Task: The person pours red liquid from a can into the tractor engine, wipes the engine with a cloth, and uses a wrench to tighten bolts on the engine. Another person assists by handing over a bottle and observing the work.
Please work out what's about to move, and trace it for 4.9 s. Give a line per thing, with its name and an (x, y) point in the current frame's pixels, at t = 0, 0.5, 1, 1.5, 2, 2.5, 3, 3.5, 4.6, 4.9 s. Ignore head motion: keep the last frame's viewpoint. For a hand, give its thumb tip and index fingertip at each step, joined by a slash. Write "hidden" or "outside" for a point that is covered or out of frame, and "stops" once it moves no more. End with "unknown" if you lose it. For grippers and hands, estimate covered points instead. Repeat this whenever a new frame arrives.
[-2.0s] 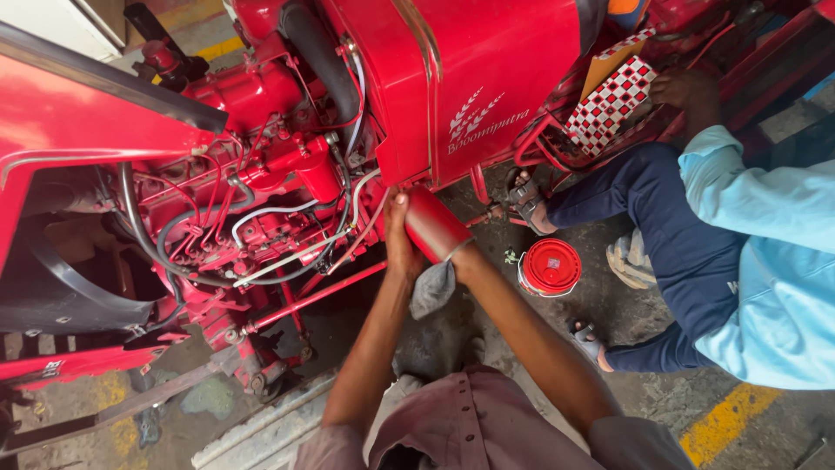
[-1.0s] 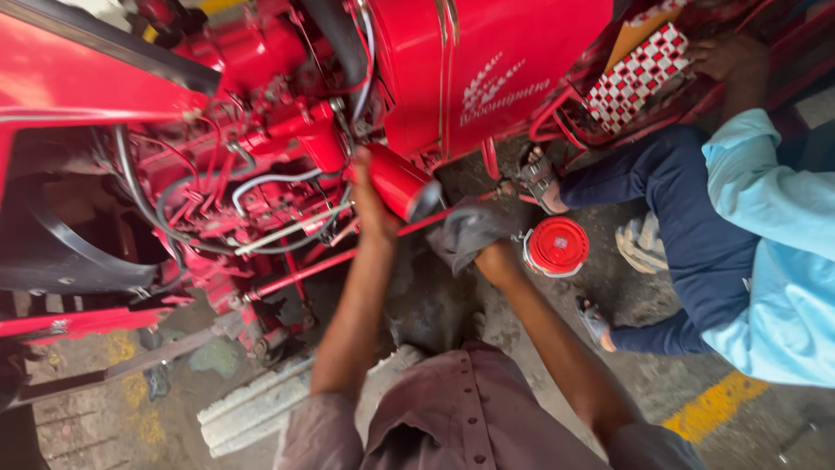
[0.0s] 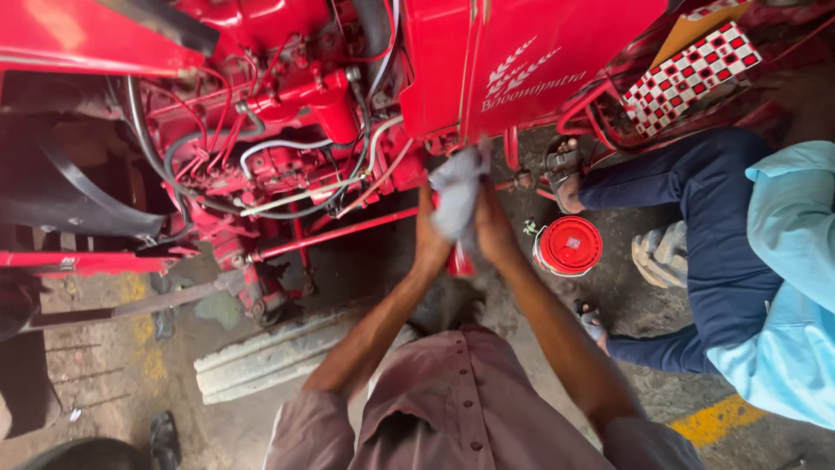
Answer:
red cylindrical filter housing: (459, 257) (455, 260) (436, 207) (475, 186) (516, 199) (531, 190) (553, 179) (534, 191) (394, 224) (392, 225)
grey-blue cloth rag: (458, 193) (467, 175) (452, 160) (482, 145) (534, 162) (547, 161) (564, 148) (516, 159) (363, 208) (379, 184)
tan filter cartridge with metal cap: hidden hidden hidden hidden hidden hidden hidden (762, 57) (410, 220) (500, 169)
red and white checkered cardboard box: (689, 76) (689, 76) (689, 76) (689, 76) (689, 76) (724, 57) (695, 76) (650, 61) stops
left hand: (464, 199)/(446, 178) (441, 203)/(482, 224) (418, 161)/(461, 182) (466, 139)/(495, 159) (515, 152)/(540, 179) (527, 153)/(544, 173) (547, 137)/(564, 160) (513, 158)/(532, 176) (351, 211)/(387, 197) (342, 200)/(392, 190)
right hand: (477, 192)/(477, 174) (477, 185)/(463, 172) (478, 162)/(462, 149) (612, 116)/(607, 111) (551, 229)/(550, 225) (736, 68)/(749, 63) (705, 85)/(725, 75) (757, 46)/(800, 39) (424, 244)/(418, 185) (504, 200)/(535, 122)

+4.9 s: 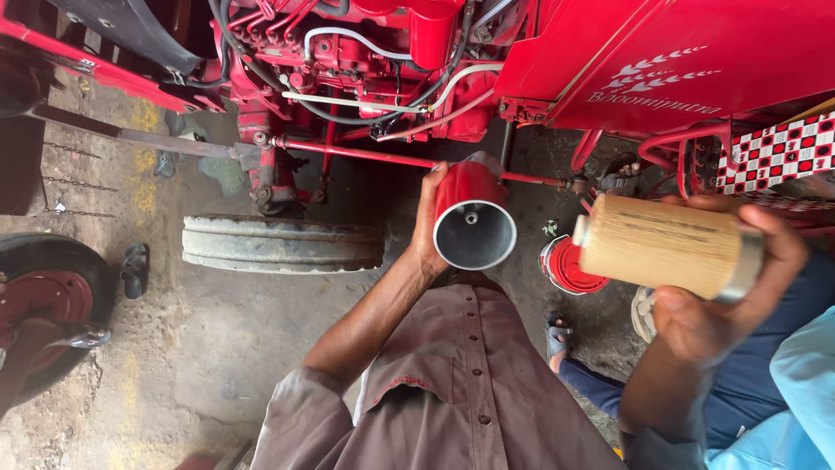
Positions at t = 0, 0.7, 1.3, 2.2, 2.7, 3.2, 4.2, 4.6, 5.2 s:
red cylindrical filter housing: (472, 213) (488, 194) (478, 188) (485, 215) (440, 195) (381, 117) (378, 49) (389, 38) (388, 31)
grey-blue cloth rag: (478, 161) (459, 147) (403, 161) (419, 165) (729, 12) outside hidden hidden hidden
tan filter cartridge with metal cap: (668, 248) (578, 251) (541, 228) (511, 243) (446, 219) (397, 109) (396, 33) (402, 11) hidden
left hand: (436, 163)/(490, 176) (444, 149)/(494, 155) (430, 153)/(445, 148) (456, 168)/(462, 160) (407, 145)/(450, 158) (339, 118)/(368, 108) (367, 69)/(375, 61) (363, 62)/(376, 55) (365, 57)/(379, 49)
right hand: (658, 287)/(746, 220) (561, 286)/(644, 234) (557, 245)/(566, 189) (580, 164)/(565, 144) outside (433, 100)/(437, 56) (391, 59)/(378, 9) outside outside

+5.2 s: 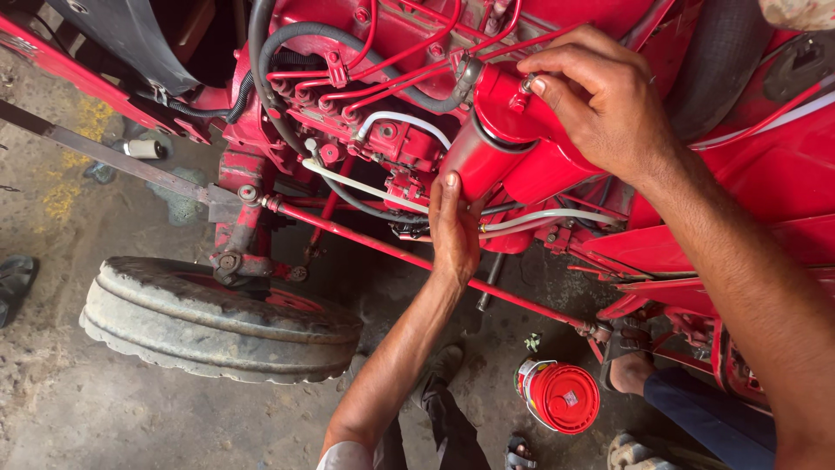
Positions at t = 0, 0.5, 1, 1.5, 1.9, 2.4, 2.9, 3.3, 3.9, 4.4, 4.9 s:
red cylindrical filter housing: (483, 158) (480, 155) (479, 151) (481, 170) (479, 196) (468, 188) (469, 180) (468, 180) (459, 183) stops
left hand: (448, 181)/(459, 168) (441, 174)/(458, 157) (433, 173)/(458, 145) (440, 184)/(467, 149) (441, 196)/(468, 169) (432, 185)/(459, 168) (431, 182)/(451, 159) (430, 182)/(455, 158) (424, 182)/(452, 155) (427, 175)/(459, 162) (421, 174)/(456, 163)
right hand: (538, 82)/(529, 70) (538, 90)/(530, 76) (540, 80)/(524, 63) (528, 141)/(531, 114) (523, 181)/(528, 147) (523, 186)/(554, 122) (541, 166)/(546, 98) (569, 169)/(544, 129) (555, 111)/(519, 99) (536, 149)/(507, 127) (524, 171)/(501, 142)

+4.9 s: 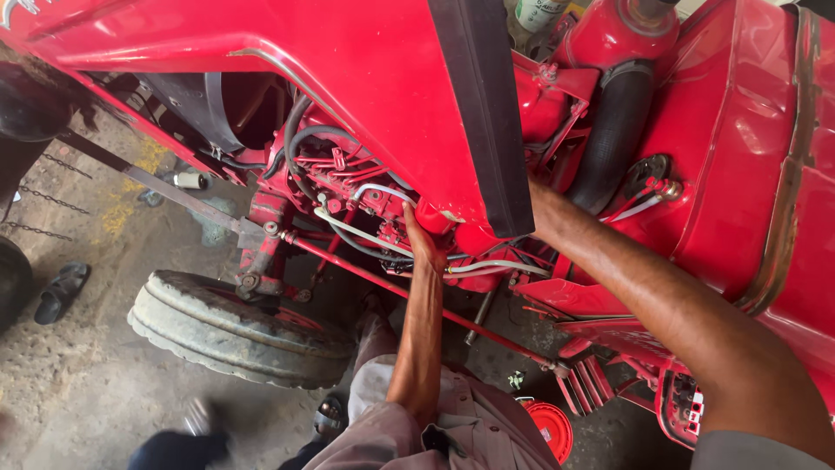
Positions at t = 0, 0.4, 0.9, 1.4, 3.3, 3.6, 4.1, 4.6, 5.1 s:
red cylindrical filter housing: (433, 217) (435, 210) (437, 204) (421, 197) stops
steel wrench with yellow band: hidden hidden hidden hidden hidden (534, 312) (482, 215) (409, 207) (391, 193)
left hand: (404, 206)/(434, 200) (405, 206)/(436, 193) (408, 202)/(432, 199) (391, 205)/(422, 200) (523, 266)/(523, 256) (434, 181)/(437, 167) (437, 150)/(436, 138) (442, 149)/(446, 140) (437, 145)/(440, 141)
right hand: (463, 204)/(449, 184) (466, 195)/(452, 175) (454, 177)/(447, 165) (448, 169)/(457, 161) unknown

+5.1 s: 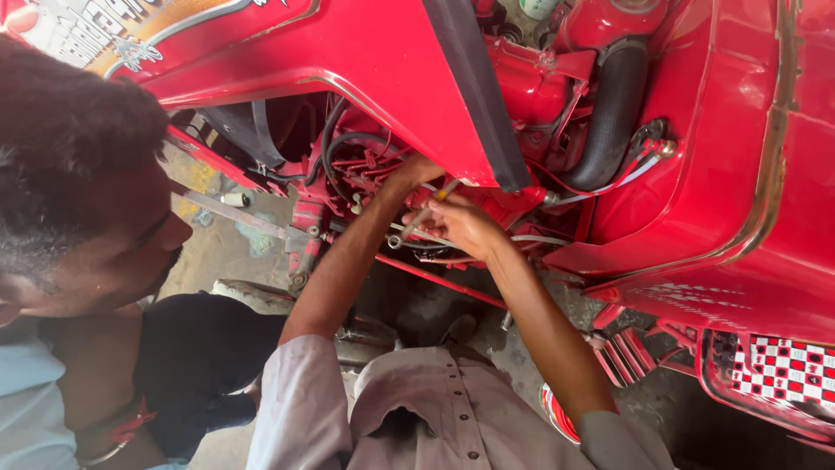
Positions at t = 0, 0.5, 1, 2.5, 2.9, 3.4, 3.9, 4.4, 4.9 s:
steel wrench with yellow band: (428, 210) (423, 205) (442, 210) (517, 232) (429, 241) (520, 241) (529, 232) (501, 246) (464, 240)
right hand: (443, 209)/(433, 212) (435, 205)/(425, 205) (449, 216)/(445, 216) (498, 201)/(493, 215) (456, 200)/(440, 209) (499, 208)/(492, 218) (503, 195)/(501, 211) (493, 203)/(482, 216) (472, 214)/(466, 221)

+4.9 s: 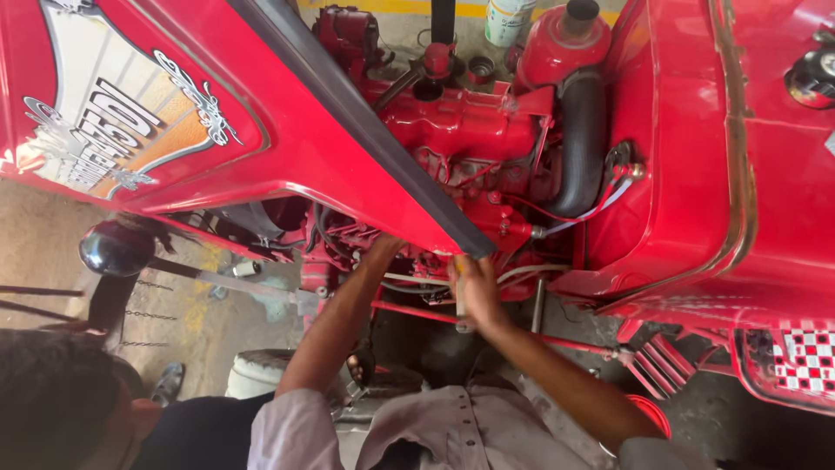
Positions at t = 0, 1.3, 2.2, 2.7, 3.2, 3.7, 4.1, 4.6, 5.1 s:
steel wrench with yellow band: (461, 281) hidden (498, 235) (519, 220) (536, 249) (487, 226) (517, 267) (514, 258) (495, 254)
left hand: (447, 208)/(449, 194) (440, 248)/(439, 235) (439, 215)/(438, 199) (465, 195)/(464, 190) (497, 213)/(491, 194) (499, 225)/(497, 208) (499, 208)/(491, 197) stops
right hand: (464, 254)/(459, 262) (488, 238)/(511, 224) (484, 250)/(510, 230) (528, 230)/(523, 233) (532, 238)/(524, 249) (472, 274)/(461, 281) (513, 258)/(500, 257) (512, 256)/(499, 256) (494, 261)/(481, 258)

